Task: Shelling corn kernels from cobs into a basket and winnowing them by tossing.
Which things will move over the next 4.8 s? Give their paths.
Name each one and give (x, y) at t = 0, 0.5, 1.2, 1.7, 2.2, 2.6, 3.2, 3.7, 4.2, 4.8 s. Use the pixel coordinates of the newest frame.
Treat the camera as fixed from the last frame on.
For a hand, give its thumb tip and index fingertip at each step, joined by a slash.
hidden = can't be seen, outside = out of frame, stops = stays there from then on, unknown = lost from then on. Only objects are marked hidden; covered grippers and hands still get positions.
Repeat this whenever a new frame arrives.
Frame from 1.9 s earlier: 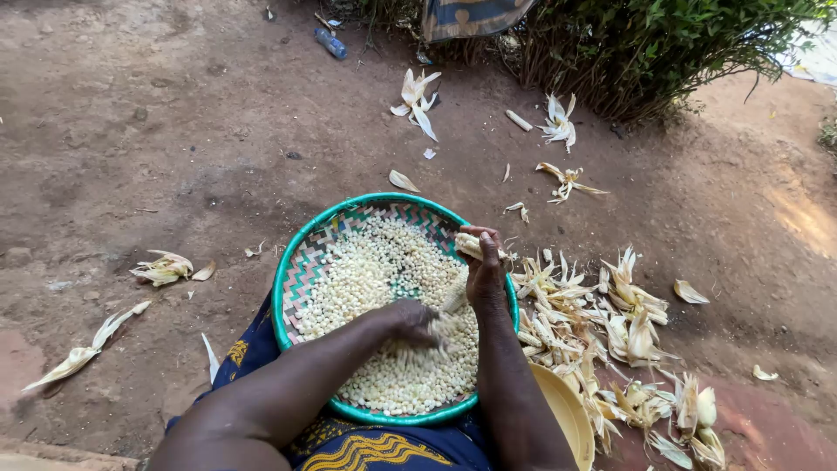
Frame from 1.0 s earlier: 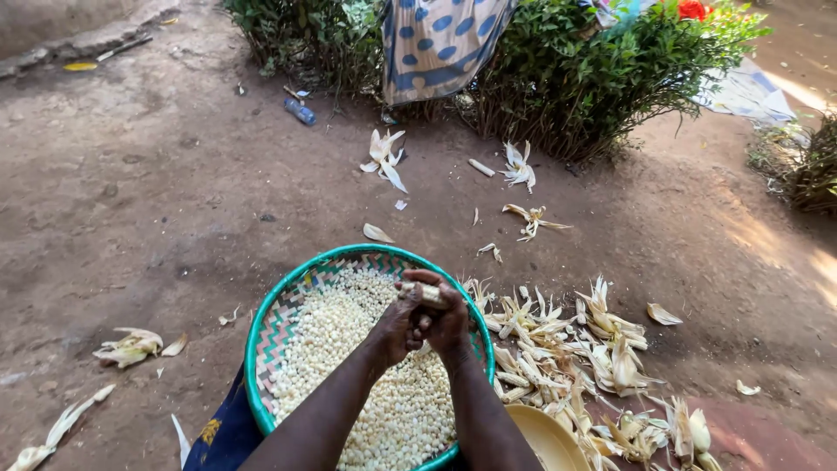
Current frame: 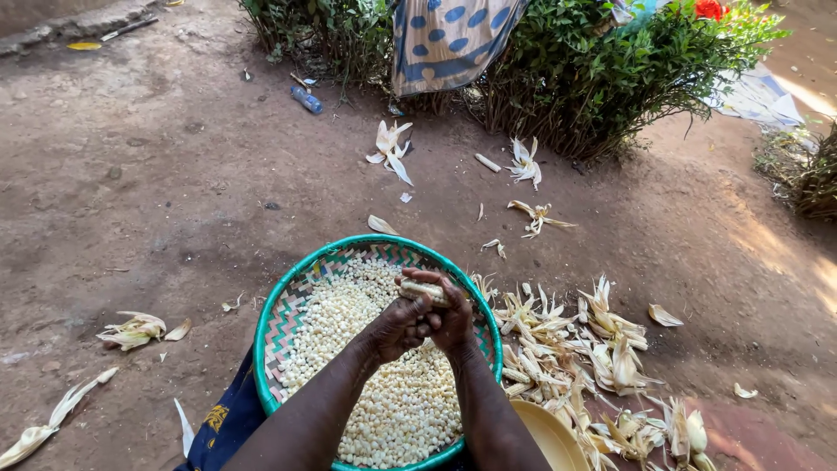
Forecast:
small partly shelled corn cob: (424, 290) (416, 293) (420, 295) (414, 294) (415, 292) (424, 296) (433, 299) (435, 303) (444, 306) (484, 294)
left hand: (427, 292)/(431, 310) (429, 291)/(431, 308) (437, 309)/(426, 313) (434, 304)/(424, 313) (431, 299)/(426, 313) (425, 290)/(428, 312) (413, 275)/(429, 309) (437, 322)/(430, 330) (433, 312)/(419, 331) (403, 297)/(403, 295)
right hand: (449, 277)/(415, 270) (445, 275)/(408, 276) (455, 275)/(403, 281) (451, 273)/(402, 283) (435, 288)/(412, 270) (441, 292)/(420, 268) (447, 290)/(426, 270) (452, 290)/(443, 270) (457, 287)/(449, 268) (505, 266)/(503, 262)

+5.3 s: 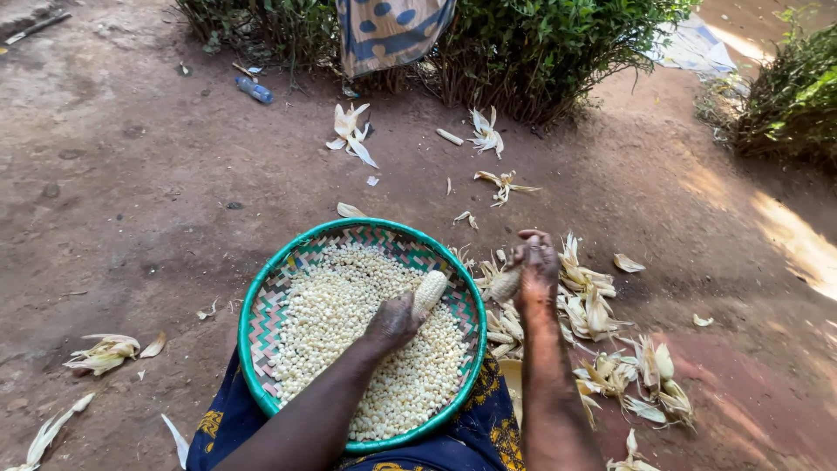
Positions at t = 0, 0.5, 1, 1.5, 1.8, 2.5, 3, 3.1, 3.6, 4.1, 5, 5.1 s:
large white corn cob: (428, 294) (417, 284) (388, 314) (378, 311) (369, 305) (463, 287) hidden hidden hidden hidden hidden hidden
green-rimmed woven basket: (362, 335) (362, 335) (362, 335) (362, 335) (362, 335) (348, 346) (362, 325) (364, 291) (361, 326) (368, 290) (370, 344) (370, 331)
heap of white corn kernels: (368, 341) (368, 341) (368, 341) (368, 341) (368, 341) (368, 341) (358, 330) (361, 306) (356, 336) (369, 227) (360, 351) (358, 334)
left hand: (425, 318)/(411, 308) (399, 288)/(399, 297) (402, 286)/(391, 294) (407, 290)/(399, 288) (387, 272)/(384, 277) (254, 328)/(249, 287) (243, 322)/(240, 276) (220, 322)/(210, 258) (243, 311)/(243, 270) (228, 274)/(225, 216) (252, 337)/(252, 297) (227, 334)/(231, 285)
right hand: (533, 236)/(523, 233) (610, 293)/(621, 239) unknown

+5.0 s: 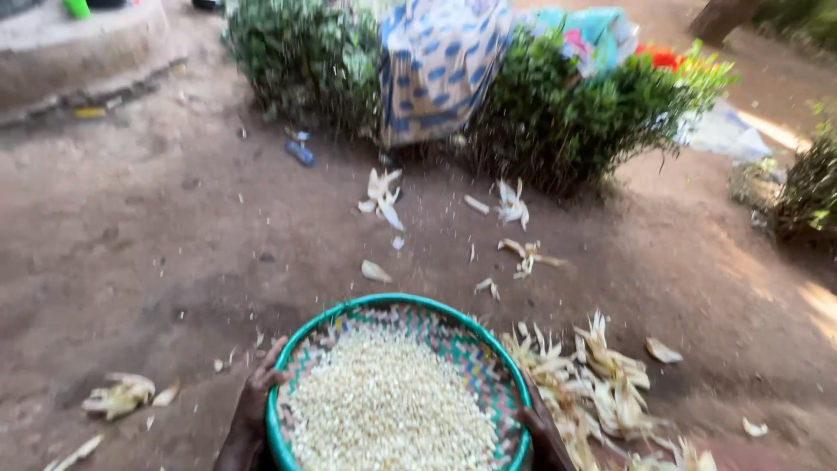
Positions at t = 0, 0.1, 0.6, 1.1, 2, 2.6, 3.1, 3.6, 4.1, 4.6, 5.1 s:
large white corn cob: hidden hidden hidden hidden hidden (421, 336) (435, 339) (438, 340) (431, 345) stops
green-rimmed woven basket: (398, 399) (400, 385) (405, 360) (435, 312) (400, 404) (392, 402) stops
heap of white corn kernels: (387, 406) (386, 388) (395, 363) (442, 271) (379, 408) stops
left hand: (282, 380)/(286, 338) (262, 375)/(270, 325) (276, 327)/(291, 305) (266, 261)/(280, 225) (302, 366)/(301, 341) (393, 337)/(416, 354) (419, 357)/(433, 359) (417, 363)/(429, 363) (417, 363)/(426, 370) (421, 372)/(427, 372) (416, 371)/(425, 370)
right hand: (522, 424)/(516, 397) (536, 414)/(531, 394) (529, 402)/(531, 354) (600, 380)/(608, 351) (544, 401)/(547, 362) (435, 314)/(427, 305) (451, 310)/(443, 306) (456, 312)/(443, 306) (439, 315)/(439, 311) stops

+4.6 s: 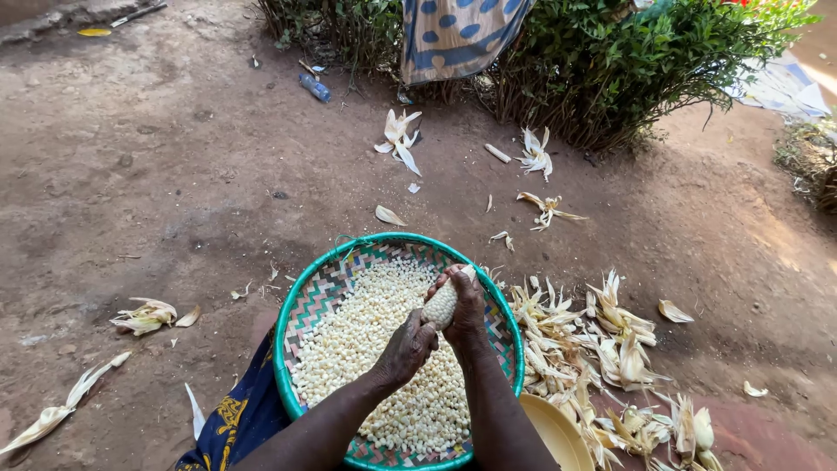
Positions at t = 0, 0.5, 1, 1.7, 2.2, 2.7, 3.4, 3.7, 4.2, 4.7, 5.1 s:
left hand: (430, 326)/(436, 327) (425, 324)/(434, 324) (427, 329)/(432, 325) (429, 325)/(430, 331) (424, 330)/(427, 328) (432, 326)/(431, 330) (438, 323)/(427, 324) (422, 309)/(421, 316) (416, 300)/(414, 307) (405, 293)/(418, 311) (405, 298)/(412, 301)

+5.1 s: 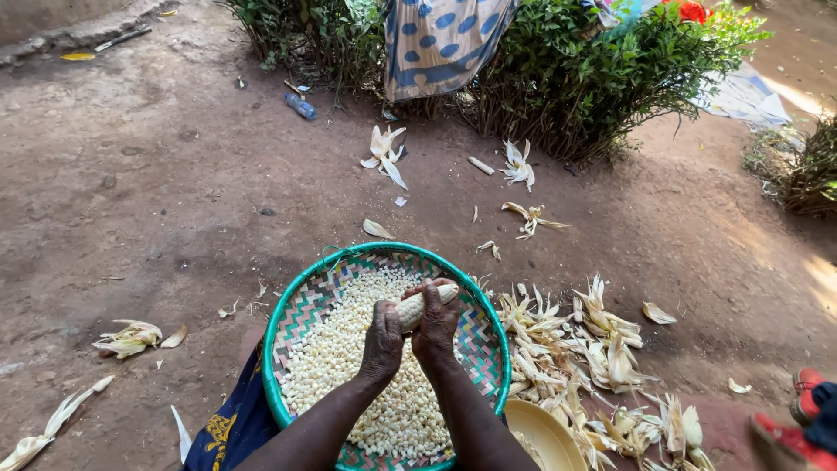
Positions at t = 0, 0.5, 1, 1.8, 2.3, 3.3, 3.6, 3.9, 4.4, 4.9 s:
left hand: (390, 305)/(397, 308) (388, 300)/(407, 312) (385, 296)/(402, 316) (389, 305)/(393, 315) (402, 305)/(409, 322) (407, 327)/(416, 328) (407, 326)/(417, 321) (411, 322)/(420, 324) (407, 331)/(415, 318) (412, 328)/(408, 317)
right hand: (427, 280)/(435, 285) (418, 288)/(424, 285) (428, 278)/(436, 279) (425, 278)/(429, 287) (425, 279)/(429, 286) (425, 283)/(427, 281) (413, 290)/(417, 286) (427, 284)/(427, 282) (411, 288)/(412, 288) (426, 283)/(418, 288)

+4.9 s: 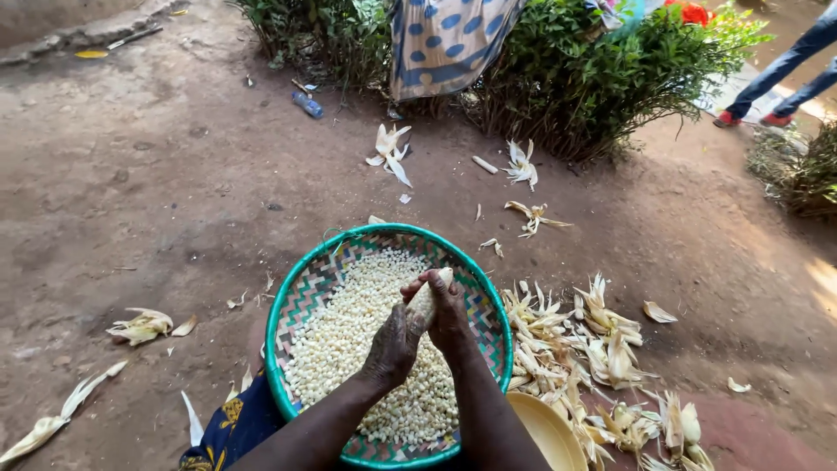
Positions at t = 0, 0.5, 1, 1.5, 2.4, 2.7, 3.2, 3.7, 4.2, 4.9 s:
large white corn cob: (426, 301) (431, 305) (420, 289) (421, 284) stops
left hand: (420, 317)/(415, 308) (403, 295)/(419, 306) (418, 315)/(422, 324) (418, 312)/(422, 321) (411, 308)/(417, 296) (413, 305)/(420, 294) (414, 301)/(419, 297) (421, 296)/(422, 289) (415, 301)/(423, 284) (414, 298)/(416, 280)
right hand: (434, 274)/(425, 279) (438, 277)/(440, 281) (409, 266)/(407, 275) (409, 267)/(406, 272) (405, 266)/(407, 266) (415, 256)/(414, 262) (420, 253)/(413, 263) (416, 253)/(412, 263) (422, 255)/(417, 263) (451, 243)/(416, 262)

